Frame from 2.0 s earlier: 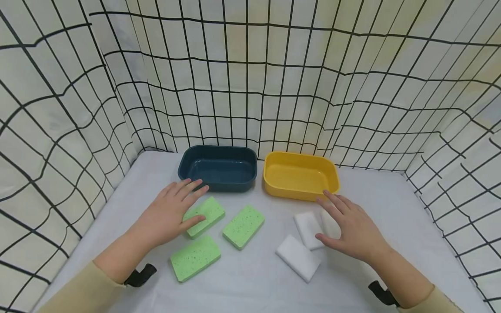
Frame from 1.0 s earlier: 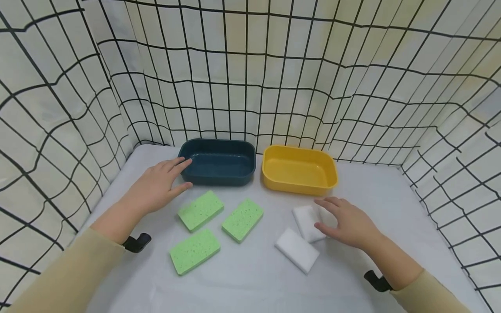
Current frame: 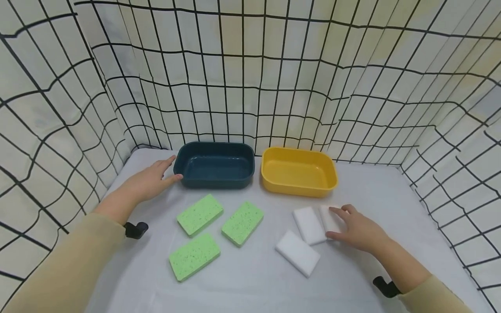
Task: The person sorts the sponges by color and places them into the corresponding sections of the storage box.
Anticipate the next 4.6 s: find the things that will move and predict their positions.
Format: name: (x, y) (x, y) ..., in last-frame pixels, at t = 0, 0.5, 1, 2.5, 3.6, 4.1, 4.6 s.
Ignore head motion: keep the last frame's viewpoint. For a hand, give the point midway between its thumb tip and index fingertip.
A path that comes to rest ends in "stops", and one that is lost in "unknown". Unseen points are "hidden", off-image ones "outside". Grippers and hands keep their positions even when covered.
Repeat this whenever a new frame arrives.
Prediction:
white sponge: (330, 221) (332, 220) (335, 218) (337, 209) (316, 199) (302, 186) (277, 173)
right hand: (317, 221) (320, 223) (325, 225) (329, 216) (313, 205) (298, 192) (272, 178)

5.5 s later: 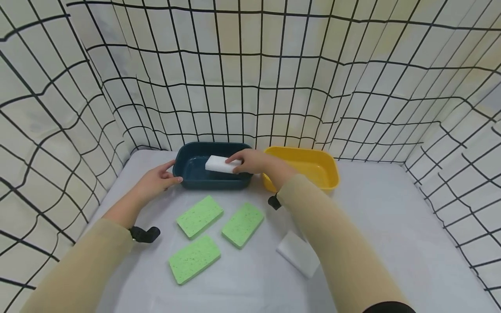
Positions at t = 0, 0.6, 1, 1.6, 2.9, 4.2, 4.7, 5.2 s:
right hand: (221, 167) (217, 173) (216, 169) (215, 163) (299, 209) (293, 225) (292, 225) (297, 225)

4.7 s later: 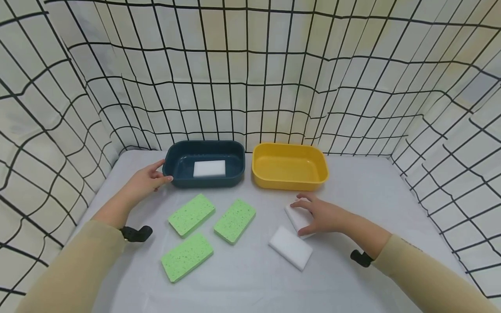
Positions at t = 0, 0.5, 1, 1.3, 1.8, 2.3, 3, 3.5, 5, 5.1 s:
white sponge: (300, 218) (301, 217) (302, 216) (303, 214) (304, 210) (305, 205) (288, 188) (262, 171) (206, 165) (207, 165)
right hand: (283, 219) (288, 220) (292, 222) (299, 221) (299, 215) (301, 211) (284, 194) (258, 177) (206, 168) (206, 167)

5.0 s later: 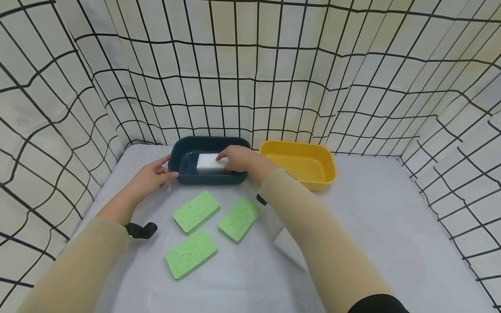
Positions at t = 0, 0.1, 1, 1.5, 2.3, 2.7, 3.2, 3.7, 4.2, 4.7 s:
white sponge: (289, 247) (289, 247) (289, 247) (289, 247) (289, 247) (289, 247) (296, 248) (297, 247) (297, 236) (299, 233)
right hand: (211, 165) (212, 164) (217, 157) (235, 172) (290, 227) (287, 241) (285, 252) (284, 252) (288, 241) (291, 239)

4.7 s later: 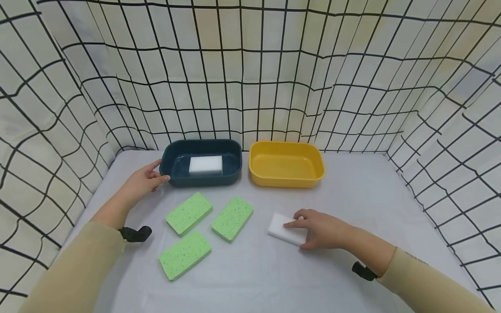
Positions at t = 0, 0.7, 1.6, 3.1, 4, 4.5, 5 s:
white sponge: (289, 230) (286, 221) (267, 196) (210, 157) (201, 161) stops
right hand: (282, 237) (282, 227) (265, 203) (207, 161) (200, 162) (203, 158) (210, 160)

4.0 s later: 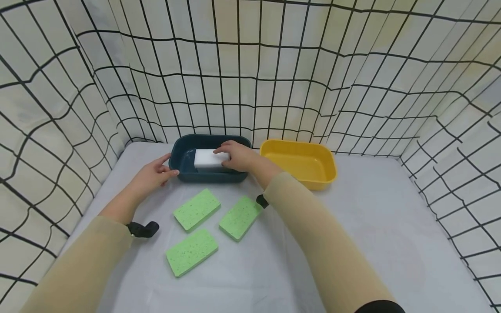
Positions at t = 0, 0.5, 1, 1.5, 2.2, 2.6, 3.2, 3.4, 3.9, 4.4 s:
left hand: (166, 161) (167, 161) (163, 161) (160, 162) (189, 169) (200, 172) (209, 178) (215, 184) (222, 193) (225, 199)
right hand: (209, 159) (213, 155) (221, 157) (241, 163) (291, 170) (311, 170) (323, 169) stops

